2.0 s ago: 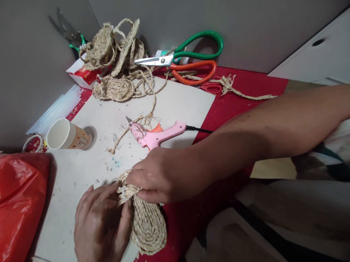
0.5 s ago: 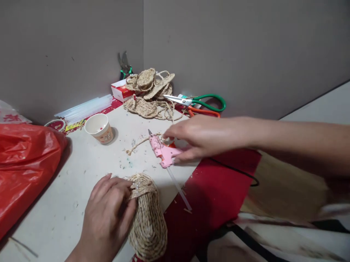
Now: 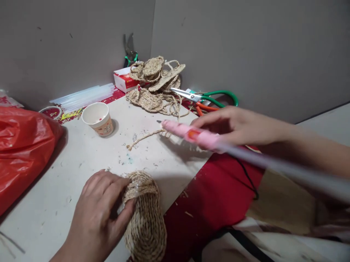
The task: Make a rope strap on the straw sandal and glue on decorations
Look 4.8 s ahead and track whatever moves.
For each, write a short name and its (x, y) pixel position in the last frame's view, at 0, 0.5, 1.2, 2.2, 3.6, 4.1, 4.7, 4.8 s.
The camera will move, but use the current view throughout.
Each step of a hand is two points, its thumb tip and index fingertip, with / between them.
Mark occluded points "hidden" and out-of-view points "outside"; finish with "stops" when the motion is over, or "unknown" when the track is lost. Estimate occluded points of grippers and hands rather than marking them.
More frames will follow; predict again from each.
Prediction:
pink hot glue gun: (196, 136) (186, 146) (168, 165) (168, 168) (181, 145) (173, 145) (179, 154) (179, 154)
woven straw sandal with strap: (144, 216) (142, 216) (145, 215) (146, 216) (146, 213) (149, 206) (148, 209) (148, 209)

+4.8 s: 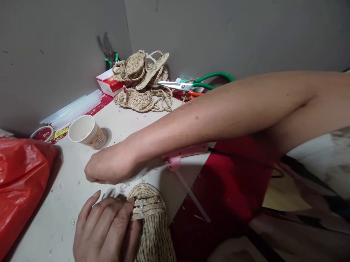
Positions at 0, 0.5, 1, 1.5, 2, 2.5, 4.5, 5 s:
woven straw sandal with strap: (151, 224) (151, 226) (152, 232) (151, 226) (152, 226) (149, 240) (155, 238) (154, 237)
left hand: (128, 213)/(133, 203) (130, 213)/(134, 202) (132, 214)/(135, 202) (131, 214)/(134, 201) (137, 219)/(136, 199) (125, 215)/(123, 199) (133, 216)/(136, 216) (136, 214)/(136, 213)
right hand: (88, 176)/(116, 178) (108, 171)/(117, 178) (141, 197)/(138, 200) (135, 149)/(130, 152) (121, 159)/(125, 157) (105, 199)/(112, 195) unknown

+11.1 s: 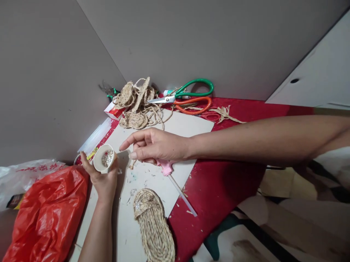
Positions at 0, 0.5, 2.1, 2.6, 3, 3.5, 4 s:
paper cup of beads: (105, 159) (113, 171) (125, 173) (119, 167) (120, 165) (120, 170) (122, 172)
left hand: (119, 160)/(81, 153) (125, 165)/(91, 167) (135, 170)/(109, 155) (134, 167)/(103, 155) stops
right hand: (129, 159)/(120, 154) (135, 165)/(127, 161) unknown

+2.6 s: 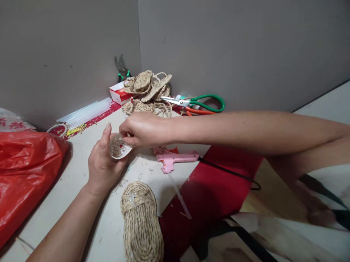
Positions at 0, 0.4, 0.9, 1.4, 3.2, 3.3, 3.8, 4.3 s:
paper cup of beads: (119, 147) (119, 145) (120, 150) (121, 153) (96, 136) stops
left hand: (132, 153)/(109, 125) (130, 152)/(108, 126) (128, 153)/(110, 127) (130, 153)/(110, 125) (110, 147)/(69, 112) (107, 144)/(75, 112) (126, 182)/(132, 179) (131, 181)/(135, 185)
right hand: (126, 140)/(128, 142) (125, 137)/(128, 139) (125, 146)/(123, 149) (123, 148)/(124, 153) (138, 157)/(140, 161) (140, 153)/(143, 155) (160, 148)/(152, 147) (166, 152)/(159, 151)

